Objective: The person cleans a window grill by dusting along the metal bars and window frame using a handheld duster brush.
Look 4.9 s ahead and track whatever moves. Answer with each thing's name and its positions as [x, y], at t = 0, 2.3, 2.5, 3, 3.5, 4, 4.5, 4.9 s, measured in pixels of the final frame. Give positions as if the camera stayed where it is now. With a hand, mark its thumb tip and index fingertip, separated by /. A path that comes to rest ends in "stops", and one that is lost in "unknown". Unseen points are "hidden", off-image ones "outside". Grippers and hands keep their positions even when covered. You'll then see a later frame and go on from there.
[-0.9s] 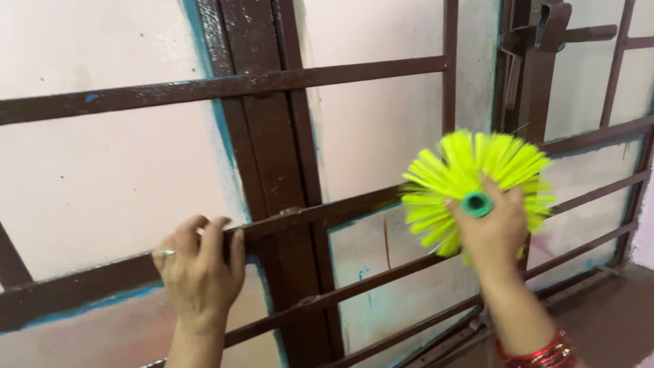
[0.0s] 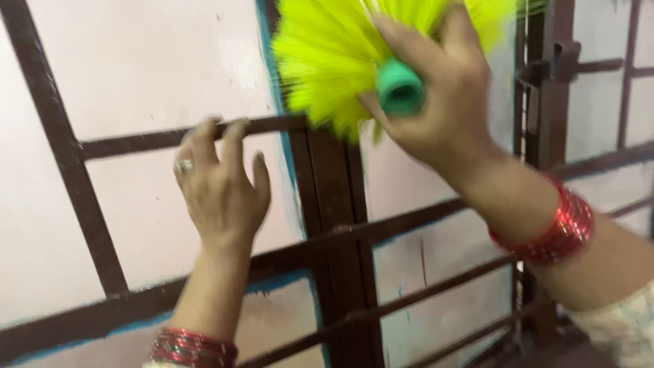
neon yellow duster brush with green socket: [388, 56] [326, 85] [345, 142] [359, 138] [352, 125] [342, 103] [302, 106] [343, 191]
left hand: [251, 158]/[239, 129] [247, 106]/[235, 111] [247, 111]/[233, 115] [253, 119]/[240, 122] [250, 115]/[237, 120] [238, 153]/[226, 110] [222, 149]/[210, 125] [240, 214]/[236, 198]
right hand: [367, 98]/[387, 36] [326, 116]/[312, 87] [350, 157]/[318, 131] [353, 173]/[325, 152] [344, 153]/[320, 126] [354, 142]/[327, 98] [300, 140]/[281, 96] [342, 220]/[320, 187]

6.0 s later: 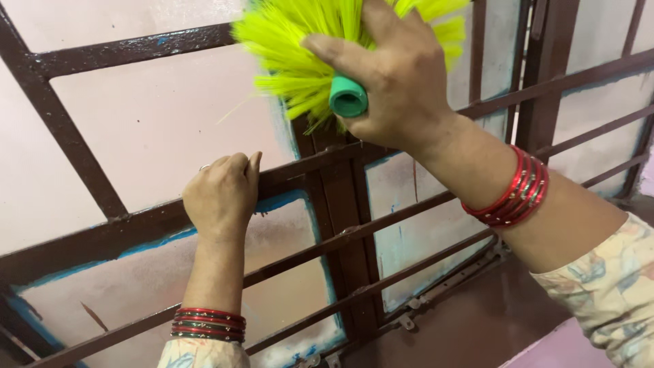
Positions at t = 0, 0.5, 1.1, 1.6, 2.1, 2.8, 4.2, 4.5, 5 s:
neon yellow duster brush with green socket: [347, 59] [366, 139] [342, 92] [363, 185] [348, 154] [352, 152] [361, 235] [363, 223] [357, 207]
left hand: [256, 154]/[240, 179] [256, 153]/[239, 178] [257, 155]/[239, 181] [250, 181]/[249, 165] [289, 239]/[276, 258] [285, 238]/[274, 258] [286, 235]/[273, 254] stops
right hand: [335, 98]/[316, 56] [358, 180]/[336, 165] [328, 133]/[302, 98] [361, 220]/[331, 196] [343, 200]/[315, 166] [343, 204]/[327, 168] [358, 266]/[337, 235] [365, 274]/[352, 227] [351, 243]/[330, 213]

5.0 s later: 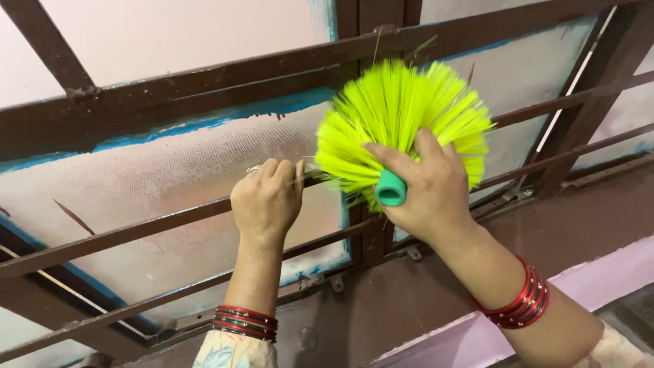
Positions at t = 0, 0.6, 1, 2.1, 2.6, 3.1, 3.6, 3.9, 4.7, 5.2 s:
neon yellow duster brush with green socket: [402, 141] [436, 137] [426, 160] [403, 191] [435, 181] [406, 223] [405, 248] [410, 195] [402, 272] [410, 205]
left hand: [303, 163]/[287, 182] [305, 163]/[289, 183] [307, 168]/[297, 180] [330, 235]/[314, 236] [331, 233]/[316, 233] [341, 242]/[332, 237] [333, 233]/[329, 228] [328, 240]/[319, 233] [325, 242]/[317, 235] [336, 279]/[333, 260]
right hand: [385, 183]/[368, 145] [408, 192]/[404, 146] [402, 207]/[403, 154] [389, 224]/[375, 188] [409, 227]/[413, 189] [394, 255]/[380, 229] [398, 286]/[381, 252] [390, 239]/[386, 209] [393, 292]/[379, 267] [396, 235]/[382, 207]

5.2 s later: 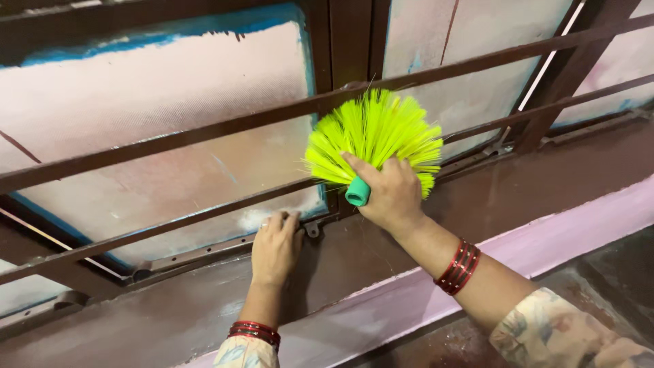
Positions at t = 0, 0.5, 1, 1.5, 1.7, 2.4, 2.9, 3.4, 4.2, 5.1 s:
neon yellow duster brush with green socket: [373, 151] [357, 210] [372, 188] [368, 240] [372, 190] [368, 247] [354, 203] [365, 236] [353, 221] [350, 100]
left hand: [300, 229]/[297, 210] [310, 236]/[302, 227] [317, 237]/[305, 224] [308, 235]/[301, 221] [310, 235]/[300, 222] [308, 234]/[299, 220] [315, 237]/[300, 219] [298, 230]/[297, 222] [290, 192]/[283, 172] [260, 130]/[251, 106]
right hand: [358, 183]/[343, 153] [348, 238]/[331, 216] [350, 222]/[337, 195] [366, 259]/[343, 240] [362, 232]/[346, 208] [369, 265]/[346, 243] [341, 233]/[327, 211] [362, 263]/[340, 235] [357, 262]/[340, 223] [338, 167]/[315, 116]

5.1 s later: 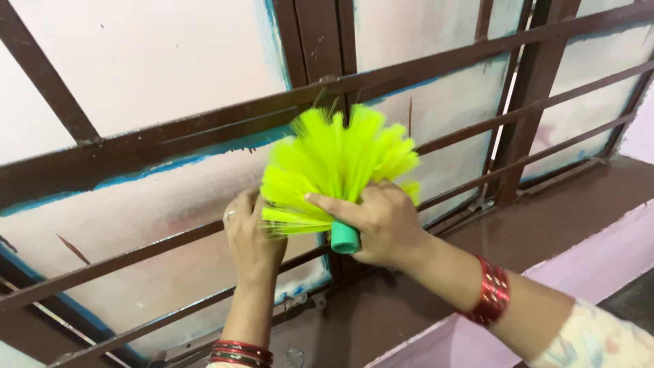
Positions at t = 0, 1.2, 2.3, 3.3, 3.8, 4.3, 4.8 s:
neon yellow duster brush with green socket: [340, 179] [291, 108] [422, 42] [492, 41] [523, 37] [541, 34] [540, 31]
left hand: [275, 208]/[268, 191] [239, 132]/[238, 114] [325, 95]/[331, 59] [365, 92]/[353, 86] [370, 87]/[357, 87] [391, 86]/[388, 81] [407, 76]/[394, 77]
right hand: [338, 228]/[317, 193] [285, 156]/[266, 113] [411, 96]/[393, 62] [468, 90]/[455, 62] [494, 86]/[482, 59] [508, 75]/[497, 49] [509, 71]/[496, 46]

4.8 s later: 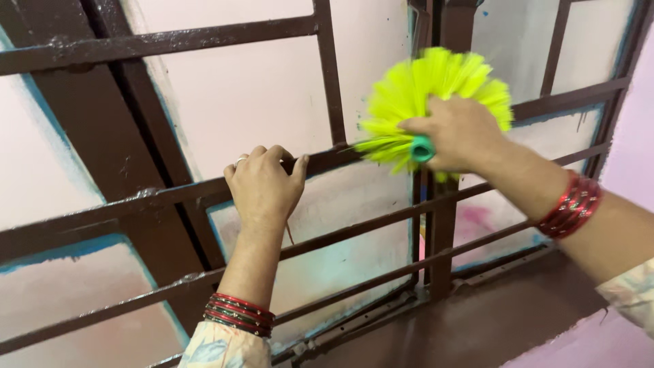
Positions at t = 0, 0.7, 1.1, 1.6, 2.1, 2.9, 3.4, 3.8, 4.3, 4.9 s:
neon yellow duster brush with green socket: [434, 116] [433, 112] [456, 103] [464, 105] [513, 100] [525, 85] [538, 94] [568, 92] [596, 69] outside
left hand: [302, 161]/[289, 162] [338, 145]/[321, 146] [333, 145]/[311, 133] [372, 145]/[359, 140] [401, 141]/[387, 133] [412, 128]/[388, 119] [419, 115]/[411, 81] [423, 128]/[433, 107] [409, 86]/[419, 53] outside
right hand: [411, 155]/[394, 129] [421, 158]/[400, 130] [436, 150]/[418, 121] [456, 145]/[434, 125] [500, 136]/[480, 114] [496, 129]/[486, 95] [507, 132]/[496, 101] [537, 128]/[520, 101] [567, 102]/[558, 69] outside

